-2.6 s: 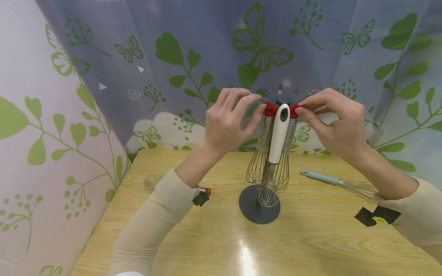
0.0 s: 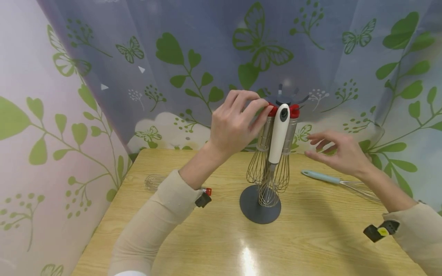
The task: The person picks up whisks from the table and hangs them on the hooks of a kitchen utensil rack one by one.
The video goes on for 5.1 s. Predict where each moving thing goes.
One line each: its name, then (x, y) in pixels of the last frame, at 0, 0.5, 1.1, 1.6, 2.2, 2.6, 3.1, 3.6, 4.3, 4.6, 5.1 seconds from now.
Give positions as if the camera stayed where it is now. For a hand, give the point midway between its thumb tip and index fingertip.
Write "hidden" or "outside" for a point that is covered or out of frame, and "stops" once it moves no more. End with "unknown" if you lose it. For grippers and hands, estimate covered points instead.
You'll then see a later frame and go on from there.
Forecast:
right hand: (303, 147) (304, 151) (304, 160) (306, 163) (306, 167) (306, 169) (306, 171) (306, 173) (307, 173) stops

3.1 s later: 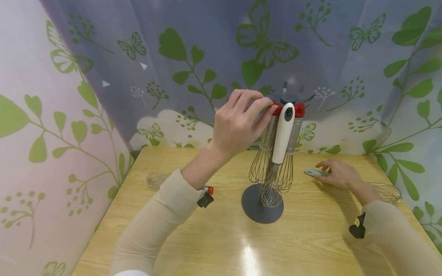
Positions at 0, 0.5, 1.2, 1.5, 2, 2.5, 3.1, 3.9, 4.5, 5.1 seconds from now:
whisk with light blue handle: (342, 181) (342, 180) (342, 181) (343, 180) (342, 178) (339, 176) (335, 174) (328, 172) (324, 170) (320, 168)
right hand: (309, 170) (309, 173) (310, 172) (310, 172) (311, 169) (309, 164) (310, 158) (308, 151) (306, 146) (306, 143)

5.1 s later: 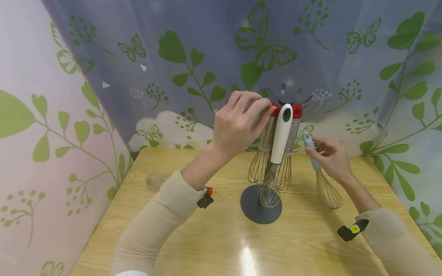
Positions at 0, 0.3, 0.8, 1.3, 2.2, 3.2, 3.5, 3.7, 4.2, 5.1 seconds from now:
whisk with light blue handle: (318, 169) (316, 166) (310, 163) (306, 161) (306, 156) (310, 148) (311, 147) (311, 146) (311, 145) (315, 145)
right hand: (304, 144) (305, 140) (302, 137) (300, 134) (303, 125) (307, 115) (308, 112) (308, 111) (307, 111) (305, 112)

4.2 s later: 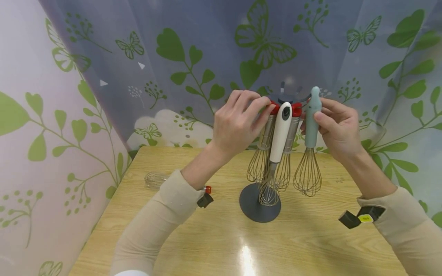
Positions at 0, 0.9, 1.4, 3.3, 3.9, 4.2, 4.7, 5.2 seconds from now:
whisk with light blue handle: (311, 144) (314, 144) (313, 147) (297, 141) stops
right hand: (307, 110) (304, 111) (301, 114) (294, 115) (293, 115) (293, 114) (299, 114) (306, 108)

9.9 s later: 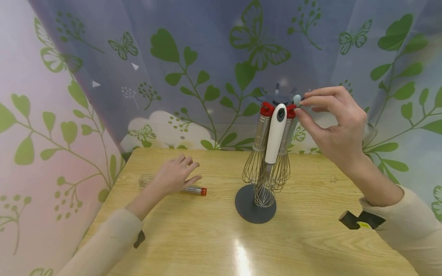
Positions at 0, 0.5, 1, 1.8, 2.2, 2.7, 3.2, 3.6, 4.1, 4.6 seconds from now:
left hand: (201, 170) (199, 180) (199, 185) (198, 188) (198, 189) (198, 189) (198, 188) (199, 186) (200, 185) (201, 183)

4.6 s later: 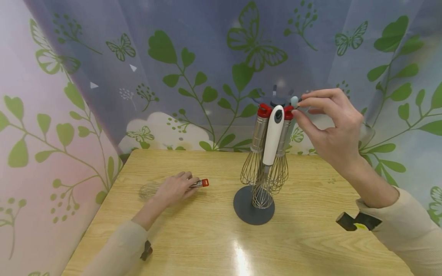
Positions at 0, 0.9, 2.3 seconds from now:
steel whisk with red cap: (176, 188) (187, 187) (201, 178)
left hand: (200, 184) (210, 181) (221, 165)

